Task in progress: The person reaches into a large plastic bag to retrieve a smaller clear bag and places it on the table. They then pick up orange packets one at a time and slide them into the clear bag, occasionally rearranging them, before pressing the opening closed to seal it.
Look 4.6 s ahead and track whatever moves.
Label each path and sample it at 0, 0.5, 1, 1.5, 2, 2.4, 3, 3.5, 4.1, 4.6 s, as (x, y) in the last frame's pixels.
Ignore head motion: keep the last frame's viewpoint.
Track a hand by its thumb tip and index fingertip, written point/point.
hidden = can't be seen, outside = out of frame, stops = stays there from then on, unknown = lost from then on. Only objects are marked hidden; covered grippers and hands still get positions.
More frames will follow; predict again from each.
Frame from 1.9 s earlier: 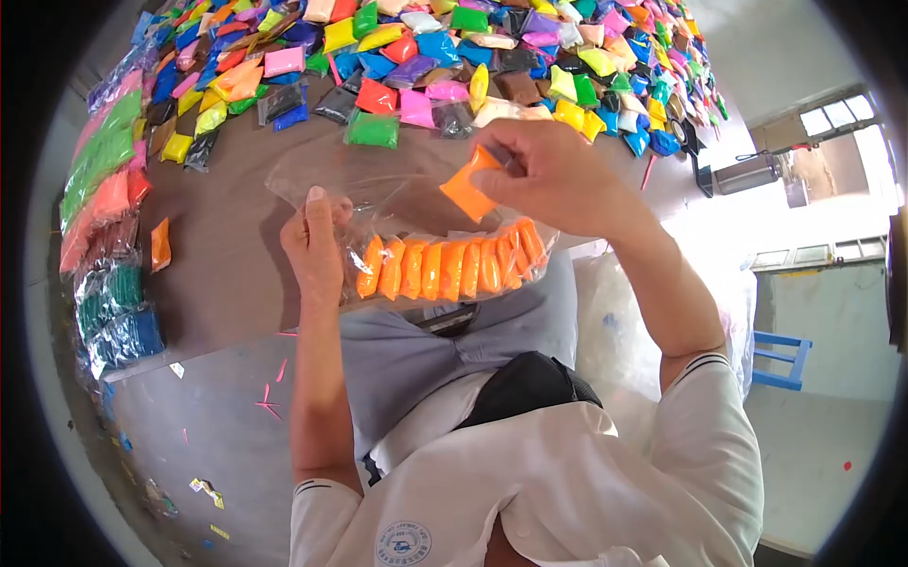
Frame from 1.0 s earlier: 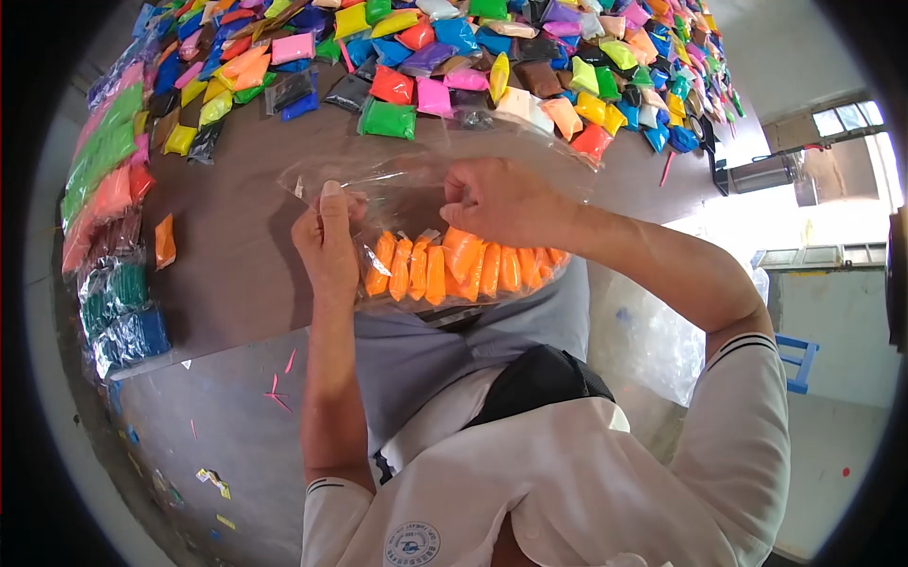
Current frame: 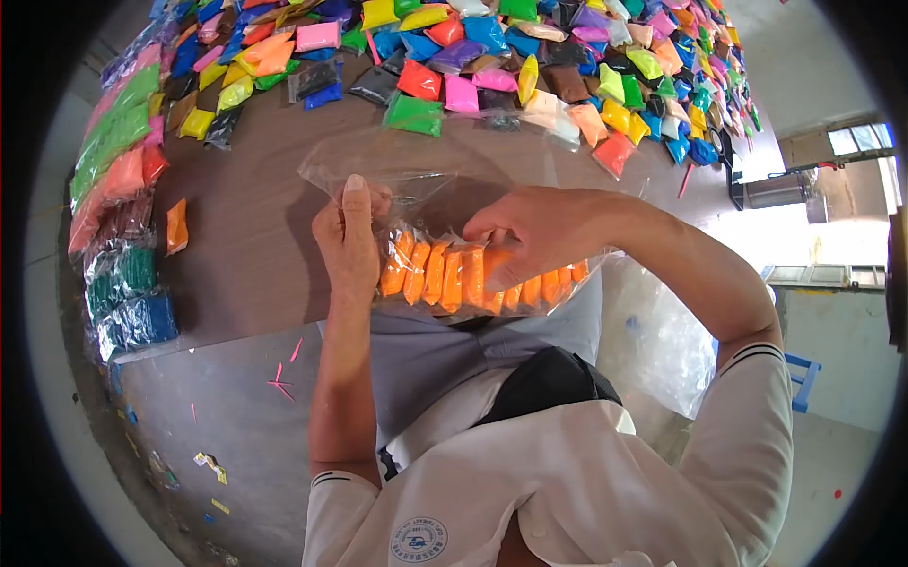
clear bag of orange packets: (457, 252) (433, 195) (432, 201) (439, 202) (418, 208) (439, 201) (387, 246) (439, 207) (431, 212) (429, 216)
orange packet: (475, 274) (443, 219) (443, 228) hidden hidden hidden hidden hidden hidden hidden
orange packet: (176, 227) (176, 227) (176, 227) (176, 227) (176, 227) (177, 214) (272, 159) (474, 169) (462, 224) (461, 236)
left hand: (354, 180)/(382, 198) (303, 158)/(336, 173) (300, 162)/(335, 177) (304, 163)/(336, 179) (307, 164)/(339, 183) (311, 169)/(342, 192) (309, 169)/(336, 194) (312, 168)/(341, 180) stops
right hand: (502, 281)/(477, 238) (431, 182)/(430, 183) (469, 246)/(436, 193) (550, 230)/(515, 187) (363, 231)/(330, 181) (169, 268)/(158, 246) (224, 215)/(226, 133) (465, 153)/(470, 125) (444, 195)/(439, 177) (470, 235)/(453, 204)

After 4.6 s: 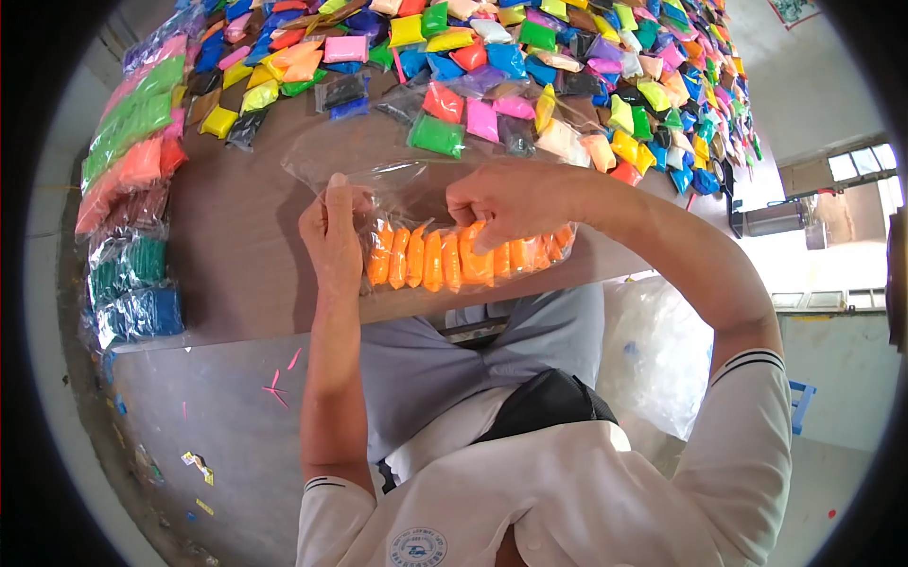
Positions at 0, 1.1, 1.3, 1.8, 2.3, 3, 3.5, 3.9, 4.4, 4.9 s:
clear bag of orange packets: (448, 234) (463, 239) (462, 239) (459, 238) (458, 241) (524, 245) (486, 260) (487, 252) (502, 254) (503, 272)
left hand: (337, 179)/(366, 194) (340, 177)/(370, 195) (339, 177)/(366, 201) (337, 178)/(363, 206) (314, 225)/(329, 246) (471, 211)/(447, 226) (471, 235)/(446, 241) (478, 252)/(458, 245) (484, 250)/(467, 250) (466, 252)/(457, 243)
right hand: (488, 254)/(473, 224) (531, 220)/(552, 221) (511, 226)/(535, 224) (515, 238)/(522, 230) (501, 226)/(506, 216) (615, 251)/(608, 225) (513, 287)/(542, 240) (509, 287)/(530, 237) (475, 120)/(469, 85) (529, 242)/(521, 235)

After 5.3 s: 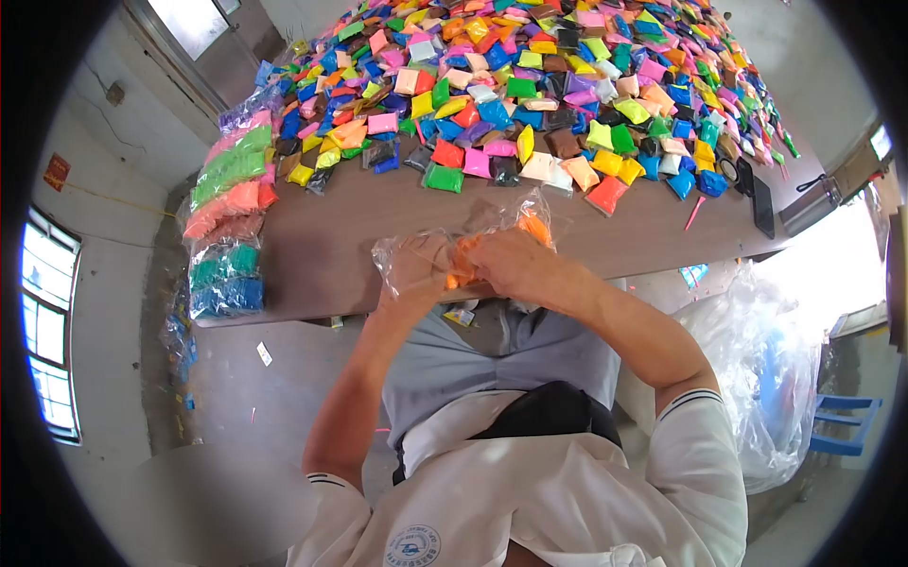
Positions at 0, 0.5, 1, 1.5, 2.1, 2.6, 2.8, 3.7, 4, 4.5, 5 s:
left hand: (446, 260)/(445, 251) (435, 261)/(432, 254) (437, 265)/(436, 251) (439, 292)/(437, 277) (444, 303)/(442, 292) (445, 303)/(440, 291) (419, 302)/(420, 298) (387, 269)/(384, 290) stops
right hand: (487, 277)/(479, 270) (487, 281)/(476, 271) (479, 288)/(477, 278) (477, 288)/(462, 271) (474, 285)/(459, 269) (477, 266)/(469, 251) (476, 267)/(469, 253) (500, 262)/(502, 247) (543, 229)/(553, 220) (563, 229)/(565, 223) (581, 239)/(584, 225)

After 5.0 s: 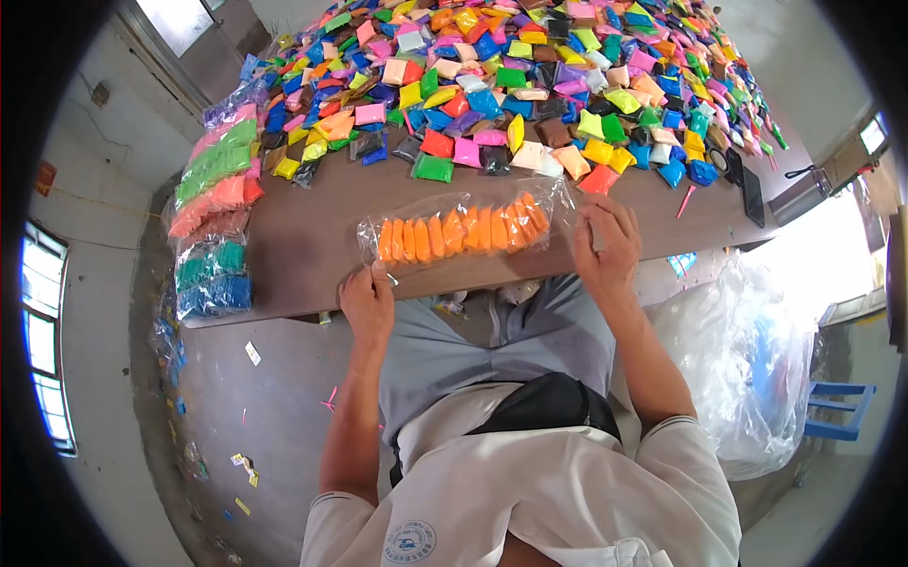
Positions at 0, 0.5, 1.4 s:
right hand: (576, 227)/(579, 213) (480, 265)/(467, 225) (496, 254)/(490, 223)

